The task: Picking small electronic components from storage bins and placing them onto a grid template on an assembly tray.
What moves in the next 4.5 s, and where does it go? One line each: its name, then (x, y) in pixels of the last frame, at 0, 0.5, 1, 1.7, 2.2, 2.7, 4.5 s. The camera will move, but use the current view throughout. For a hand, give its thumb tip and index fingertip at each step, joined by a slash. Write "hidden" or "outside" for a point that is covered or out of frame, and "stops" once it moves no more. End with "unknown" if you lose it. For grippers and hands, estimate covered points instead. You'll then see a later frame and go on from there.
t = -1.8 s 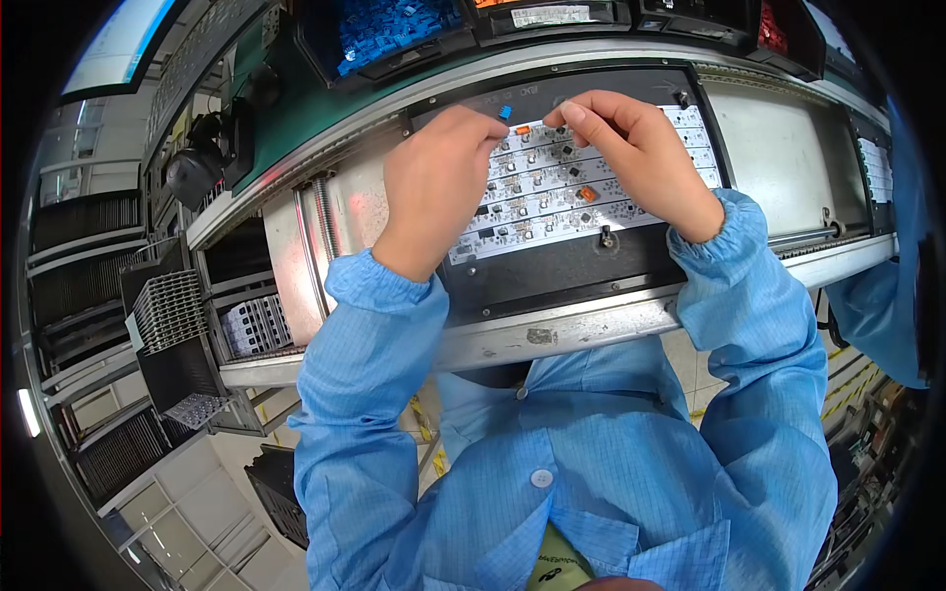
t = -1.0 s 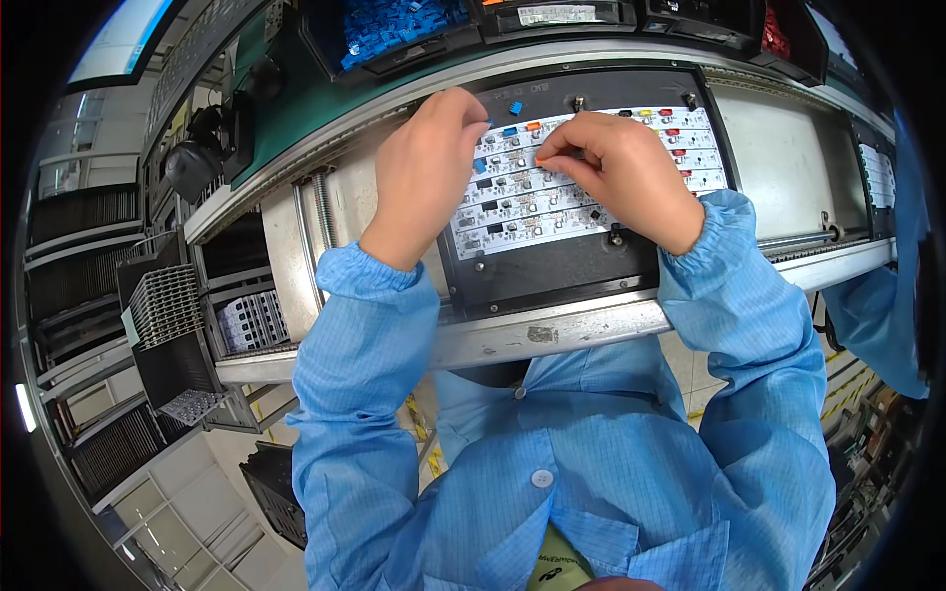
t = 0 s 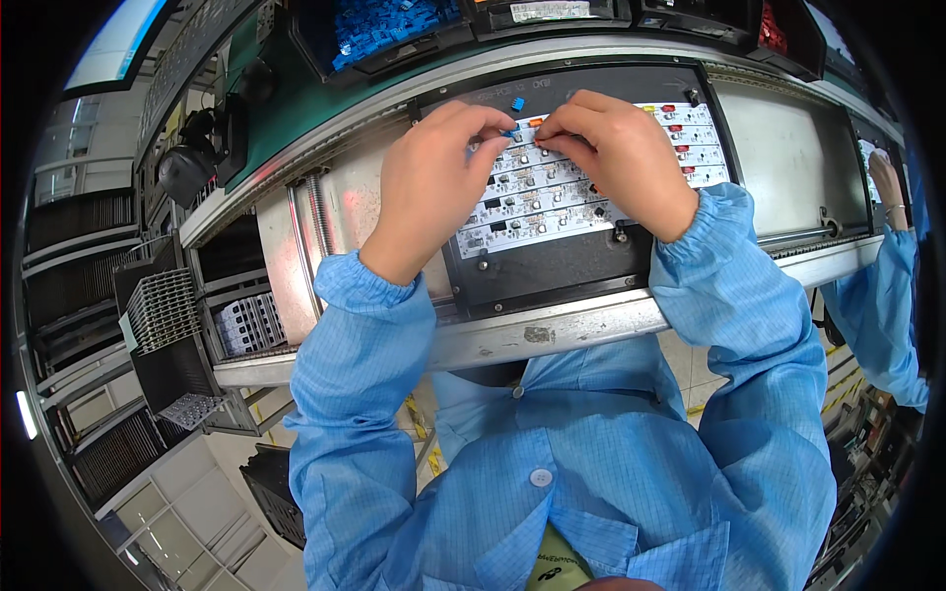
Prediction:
small orange connector: (538, 140) (543, 140) (546, 141) (551, 140) (555, 141) (557, 139) hidden
small blue connector: (507, 134) (513, 138) (523, 144) hidden hidden hidden (549, 142)
left hand: (498, 145)/(504, 124) (505, 149)/(507, 134) (516, 151)/(516, 138) (525, 148)/(527, 144) (531, 148)/(534, 139) (532, 146)/(535, 137) (541, 156)/(550, 138)
right hand: (554, 140)/(550, 131) (558, 139)/(554, 130) (566, 144)/(559, 132) (575, 140)/(578, 126) stops

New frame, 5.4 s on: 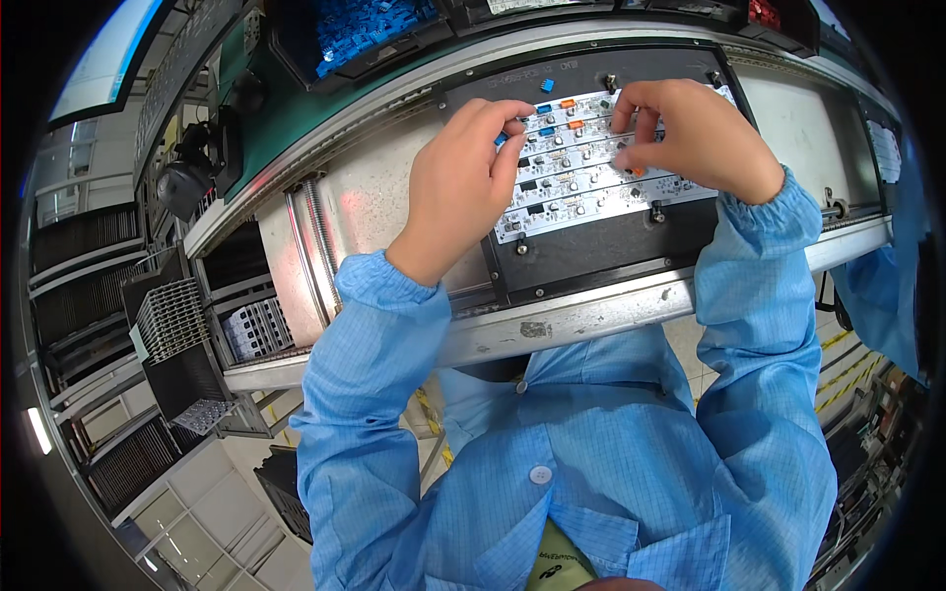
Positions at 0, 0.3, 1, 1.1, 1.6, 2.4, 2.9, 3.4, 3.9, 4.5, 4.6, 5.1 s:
small orange connector: (630, 170) (611, 144) (554, 77) (550, 63) (563, 62) hidden hidden hidden hidden hidden hidden hidden
left hand: (518, 142)/(529, 113) (522, 142)/(531, 118) (502, 87)/(493, 77) (505, 89)/(485, 78) (434, 23)/(424, 15) (498, 107)/(496, 97) (514, 159)/(516, 147) (518, 166)/(521, 158) (520, 165)/(526, 158) stops
right hand: (620, 150)/(626, 125) (635, 169)/(636, 140) (554, 63)/(539, 67) (554, 44)/(531, 65) (571, 36)/(550, 64) (546, 41)/(515, 64) (532, 51)/(508, 75) (517, 64)/(499, 88) (508, 74)/(493, 97) (493, 91)/(482, 106) (489, 96)/(480, 108) (483, 112)/(482, 116)

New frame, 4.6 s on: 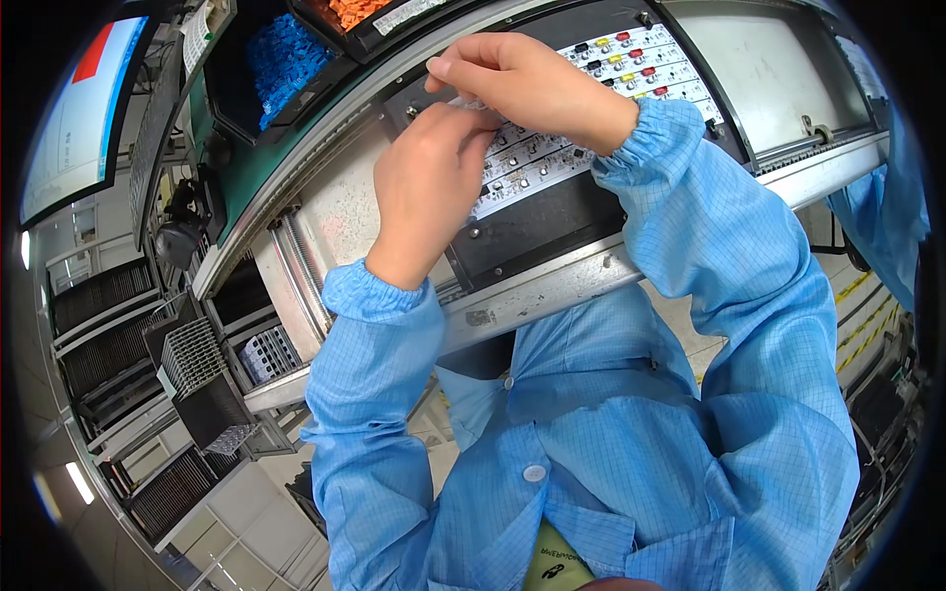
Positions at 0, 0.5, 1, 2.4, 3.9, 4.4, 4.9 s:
small orange connector: hidden hidden hidden (508, 80) (637, 73) stops
left hand: (486, 136)/(492, 127) (489, 137)/(493, 125) (490, 142)/(493, 125) (455, 131)/(450, 118) (554, 130)/(558, 124) (563, 129)/(566, 127) (553, 145)/(560, 129)
right hand: (429, 71)/(427, 88) (428, 90)/(432, 96) (431, 99)/(437, 96) (539, 78)/(533, 70) (605, 25)/(576, 23) (630, 38)/(587, 18) (602, 21)/(577, 22)

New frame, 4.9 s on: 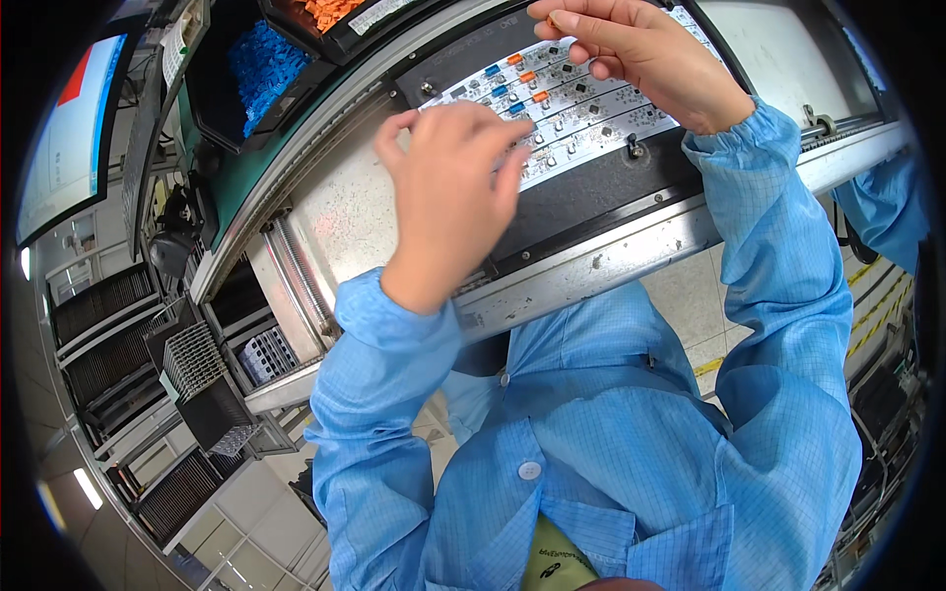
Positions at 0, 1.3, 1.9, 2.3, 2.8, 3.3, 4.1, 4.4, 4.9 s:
small orange connector: (551, 21) (538, 54) (552, 57) (590, 86) (591, 98) (595, 95) (574, 95) stops
small blue connector: hidden (476, 94) (472, 87) (467, 86) (483, 95) (511, 132) (478, 135) (484, 147) (486, 145)
left hand: (510, 151)/(517, 135) (472, 105)/(471, 89) (466, 96)/(478, 84) (463, 90)/(468, 76) (487, 110)/(492, 85) (507, 144)/(521, 122) (476, 159)/(492, 133) (474, 169)/(489, 144) (474, 170)/(487, 144)
right hand: (555, 18)/(532, 20) (560, 72)/(548, 61) (563, 65)/(559, 55) (611, 91)/(606, 82) (604, 96)/(596, 83) (606, 94)/(599, 76) (596, 94)/(588, 86) (592, 104)/(585, 98) (588, 98)/(582, 89)

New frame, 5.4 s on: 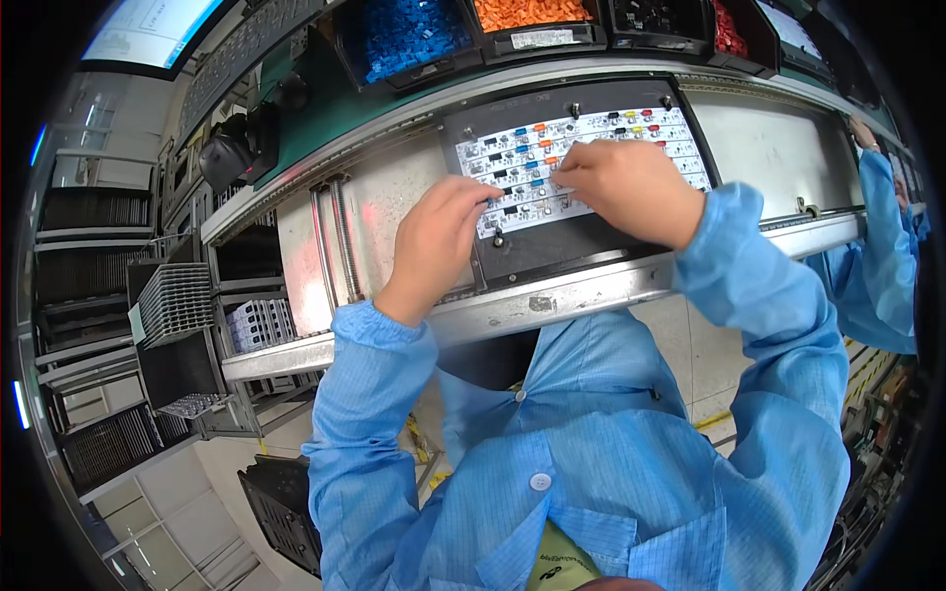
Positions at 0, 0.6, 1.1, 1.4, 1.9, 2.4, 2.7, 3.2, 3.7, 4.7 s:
small orange connector: hidden hidden (578, 106) (570, 144) (557, 196) (556, 204) (556, 203) (552, 204) (550, 207) (544, 204)
small blue connector: (492, 199) (498, 205) (534, 203) stops
left hand: (482, 210)/(495, 195) (497, 209)/(500, 196) (533, 206)/(535, 204) (529, 217)/(537, 210) (480, 291)/(483, 271) (471, 300)/(476, 288) (467, 298)/(472, 287) (463, 303)/(467, 290) (459, 304)/(463, 290) (449, 299)/(454, 287)
right hand: (583, 181)/(565, 168) outside (585, 106)/(566, 107) (578, 150)/(569, 141) (569, 197)/(567, 186) (569, 207)/(569, 197) (568, 206)/(568, 196) (566, 207)/(566, 197) (565, 211)/(564, 199) (556, 205)/(556, 198)

